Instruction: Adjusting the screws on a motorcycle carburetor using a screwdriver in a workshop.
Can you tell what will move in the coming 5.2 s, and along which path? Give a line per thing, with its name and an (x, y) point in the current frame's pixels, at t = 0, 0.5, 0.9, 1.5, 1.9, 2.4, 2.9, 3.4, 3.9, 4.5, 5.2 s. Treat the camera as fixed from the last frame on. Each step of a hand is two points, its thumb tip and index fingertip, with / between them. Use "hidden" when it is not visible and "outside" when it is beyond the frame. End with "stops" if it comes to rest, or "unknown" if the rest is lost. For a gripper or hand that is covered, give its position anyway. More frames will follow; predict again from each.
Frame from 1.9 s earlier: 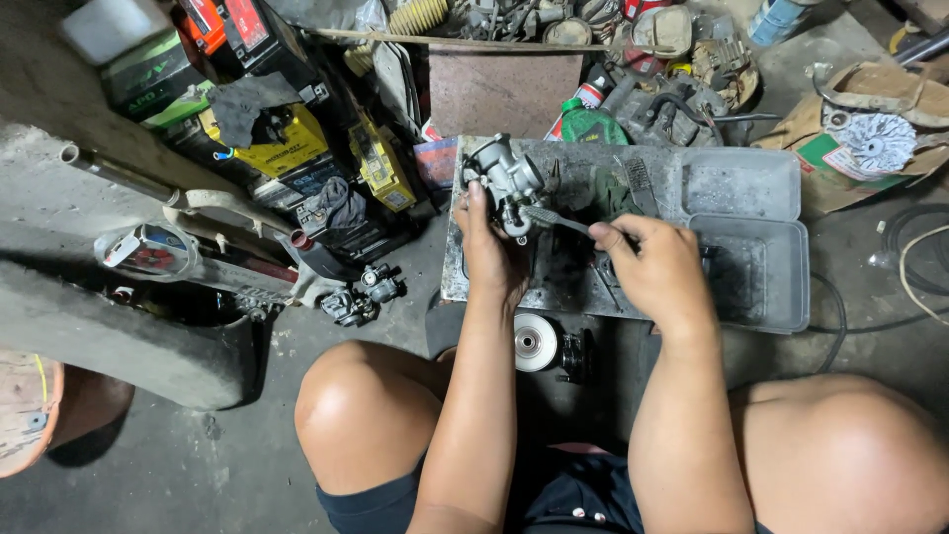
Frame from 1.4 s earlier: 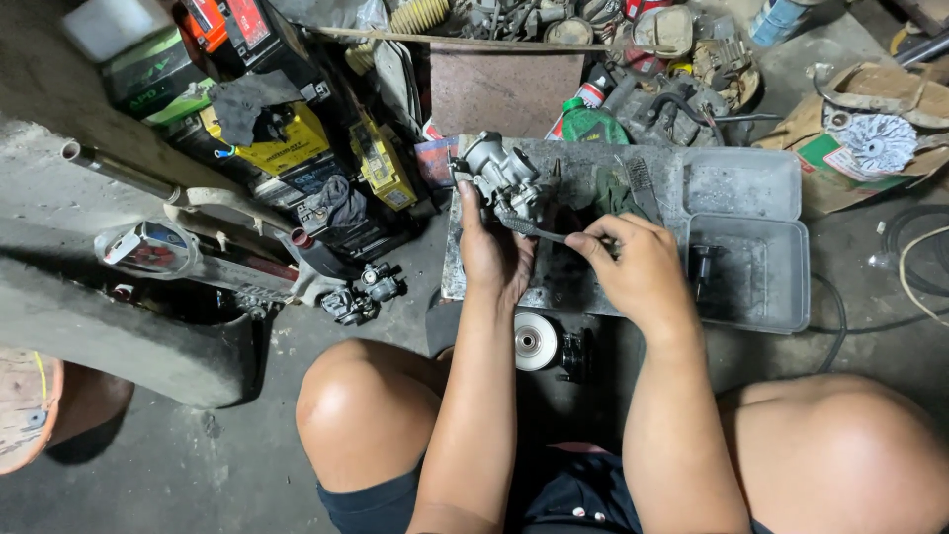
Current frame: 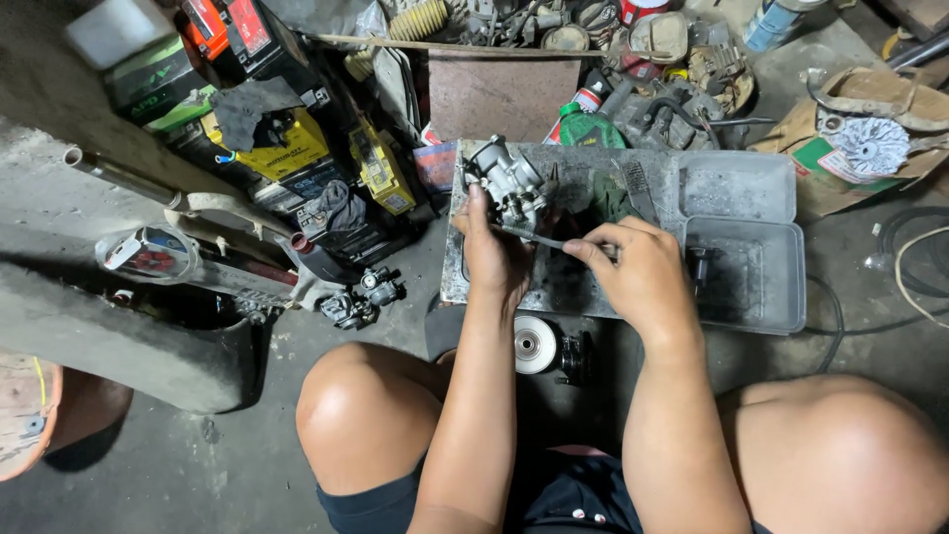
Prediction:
silver motorcycle carburetor: (506, 184) (492, 193) (475, 200) (471, 207) (474, 213) (473, 221) (485, 224) (494, 223) (489, 223) (491, 225) (489, 230)
small wire brush with green and black handle: (552, 243) (562, 240) (569, 232) (554, 246) (553, 246) (560, 242) (559, 240) (564, 239) (568, 242) (579, 228) (562, 250)
left hand: (470, 181)/(479, 191) (448, 194)/(494, 178) (433, 205)/(499, 188) (435, 207)/(499, 188) (440, 209)/(507, 181) (446, 210)/(511, 186) (445, 209)/(524, 190) (454, 210)/(529, 189) (448, 211)/(527, 185) (455, 211)/(528, 185) (452, 216)/(537, 199)
right hand: (572, 236)/(581, 244) (573, 234)/(588, 243) (579, 228)/(593, 248) (564, 238)/(573, 252) (566, 238)/(577, 251) (574, 236)/(585, 246) (570, 232)/(583, 245) (573, 234)/(586, 251) (582, 235)/(596, 254) (597, 228)/(612, 245) (575, 245)/(596, 255)

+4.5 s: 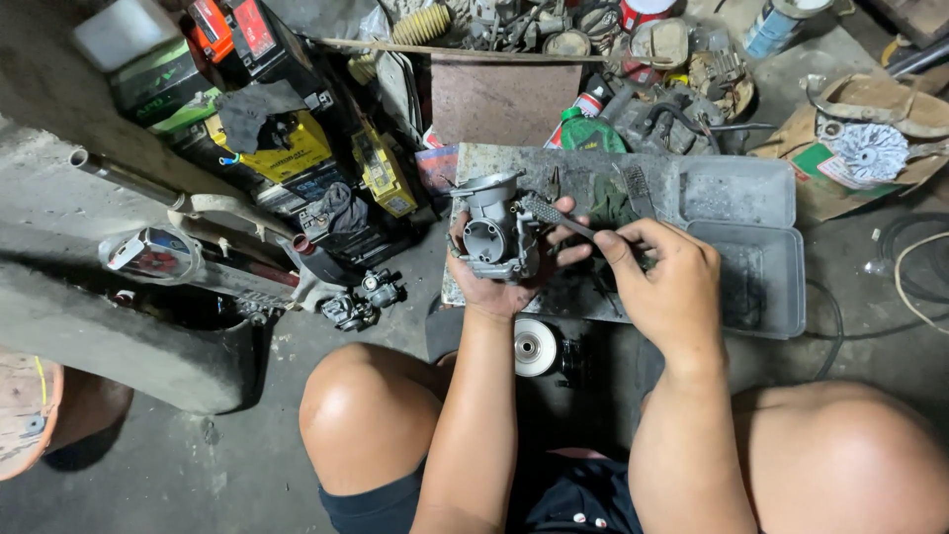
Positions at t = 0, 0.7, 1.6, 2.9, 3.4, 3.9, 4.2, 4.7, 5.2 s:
silver motorcycle carburetor: (494, 227) (492, 232) (513, 236) (526, 245) (517, 236) (518, 221) (524, 219) (534, 222) (523, 228)
small wire brush with green and black handle: (581, 230) (566, 252) (585, 240) (599, 235) (583, 238) (612, 218) (614, 216) (602, 216) (608, 197)
left hand: (458, 212)/(531, 188) (456, 217)/(540, 201) (478, 219)/(551, 214) (486, 211)/(548, 217) (484, 206)/(539, 210) (478, 198)/(540, 204) (477, 203)/(529, 200) (492, 204)/(521, 197) (465, 208)/(546, 207)
right hand: (599, 231)/(613, 248) (577, 247)/(598, 257) (598, 231)/(606, 247) (615, 227)/(627, 234) (602, 232)/(616, 238) (631, 218)/(648, 224) (627, 216)/(634, 228) (614, 217)/(614, 223) (602, 220)/(609, 217)

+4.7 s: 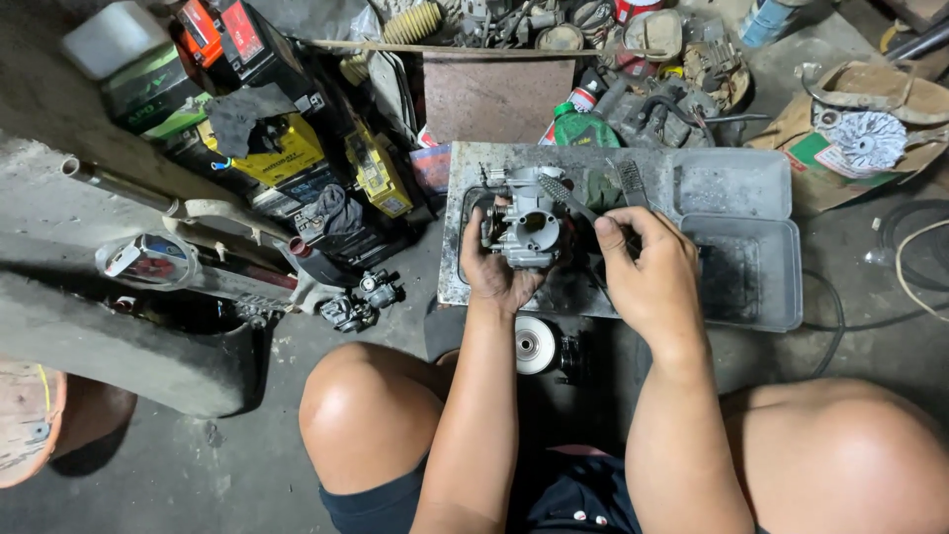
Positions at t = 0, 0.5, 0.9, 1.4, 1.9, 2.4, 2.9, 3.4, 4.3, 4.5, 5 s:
silver motorcycle carburetor: (525, 221) (513, 227) (547, 247) (552, 235) (531, 229) (458, 206) (469, 212) (524, 223) (594, 245) (598, 242) (601, 240)
small wire brush with green and black handle: (587, 215) (591, 196) (629, 189) (645, 195) (594, 193) (549, 244) (555, 268) stops
dark green rag: (602, 191) (602, 191) (602, 191) (602, 191) (602, 191) (602, 191) (594, 195) (613, 194) (643, 194) (666, 188) (724, 179)
left hand: (481, 204)/(511, 196) (454, 208)/(536, 206) (495, 219)/(538, 209) (470, 200)/(549, 180) (488, 194)/(534, 191) (433, 207)/(470, 191) (444, 218)/(472, 206) (478, 197)/(499, 182) (592, 225)/(584, 196) (588, 215)/(587, 181) (584, 218)/(589, 184)
right hand: (603, 215)/(604, 221) (591, 218)/(599, 215) (605, 220)/(605, 239) (598, 229)/(596, 237) (577, 218)/(578, 216) (553, 257)/(562, 247) (593, 237)/(618, 209) (639, 196)/(660, 199) (618, 216)/(628, 201) (649, 215)/(654, 197) (650, 216)/(672, 206)

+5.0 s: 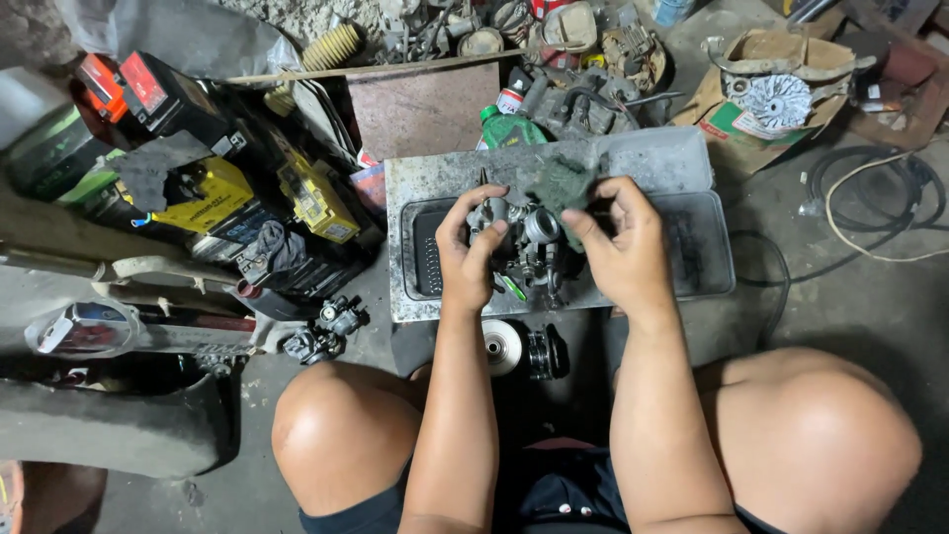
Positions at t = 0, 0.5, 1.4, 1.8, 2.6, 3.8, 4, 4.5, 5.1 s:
silver motorcycle carburetor: (522, 242) (522, 251) (515, 259) (516, 252) (527, 255) (508, 250) (509, 249) (499, 250) (503, 243)
dark green rag: (565, 184) (580, 200) (549, 212) (585, 256) (588, 240) (544, 247) (545, 246) (528, 251) (535, 233)
left hand: (501, 224)/(502, 189) (500, 236)/(504, 172) (478, 236)/(486, 192) (502, 230)/(489, 172) (505, 222)/(519, 202) (495, 222)/(510, 208) (497, 217)/(507, 198) (505, 232)/(479, 187) (516, 230)/(477, 195)
right hand: (568, 211)/(587, 198) (586, 197)/(602, 189) (568, 230)/(573, 229) (559, 247)/(558, 234) (553, 262)/(560, 242) (524, 259)/(522, 238) (523, 242)/(525, 226) (537, 245)/(524, 209) (535, 226)/(526, 212)

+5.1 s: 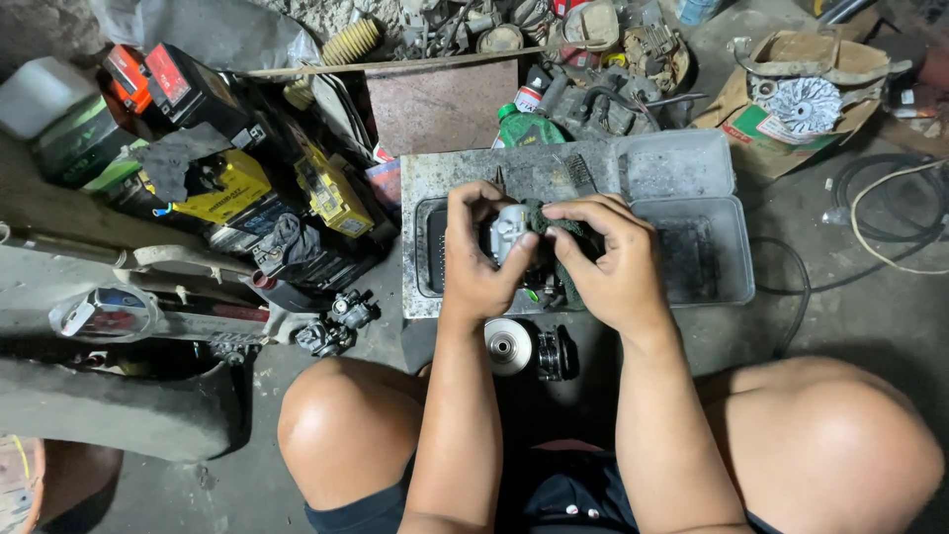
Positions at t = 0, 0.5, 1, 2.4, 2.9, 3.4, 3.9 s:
silver motorcycle carburetor: (519, 245) (514, 248) (517, 253) (551, 213) (529, 212) (529, 228) (530, 239)
dark green rag: (560, 240) (537, 237) (550, 249) (578, 251) (573, 233) (571, 203) (583, 242)
left hand: (532, 232)/(494, 195) (539, 257)/(491, 200) (500, 233)/(489, 196) (550, 235)/(514, 173) (545, 221)/(508, 188) (551, 237)/(515, 201) (558, 272)/(524, 207)
right hand: (552, 228)/(544, 214) (538, 233)/(530, 217) (535, 249)/(521, 224) (581, 206)/(599, 163) (582, 212)/(603, 181) (578, 226)/(563, 198) (572, 237)/(578, 217)

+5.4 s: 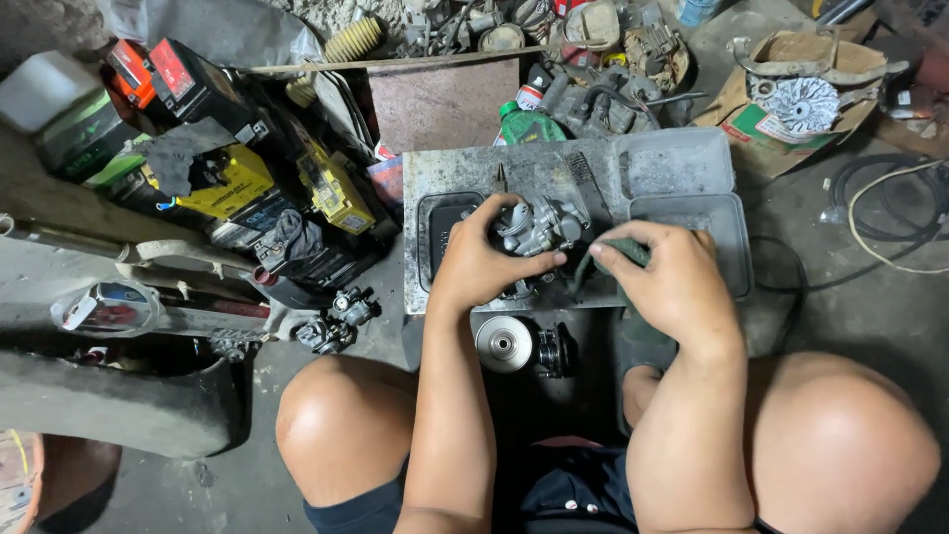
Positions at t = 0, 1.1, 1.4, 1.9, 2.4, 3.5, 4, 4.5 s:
silver motorcycle carburetor: (537, 231) (542, 265) (540, 260) (536, 246) (549, 251) (563, 245) (562, 245) (571, 241)
dark green rag: (626, 260) (604, 255) (584, 276) (581, 253) (587, 239) (595, 275) (592, 248) (598, 288)
left hand: (557, 263)/(522, 202) (567, 304)/(562, 230) (564, 291)/(552, 225) (560, 287)/(543, 213) (574, 291)/(552, 215) (573, 277)/(559, 214) (571, 280)/(556, 216) (582, 276)/(572, 216)
right hand: (603, 245)/(599, 236) (573, 239)/(600, 215) (578, 228)/(590, 231) (564, 242)/(567, 215) (574, 223)/(583, 216) (597, 198)/(572, 192) (596, 200)/(560, 196) (624, 192)/(602, 172)

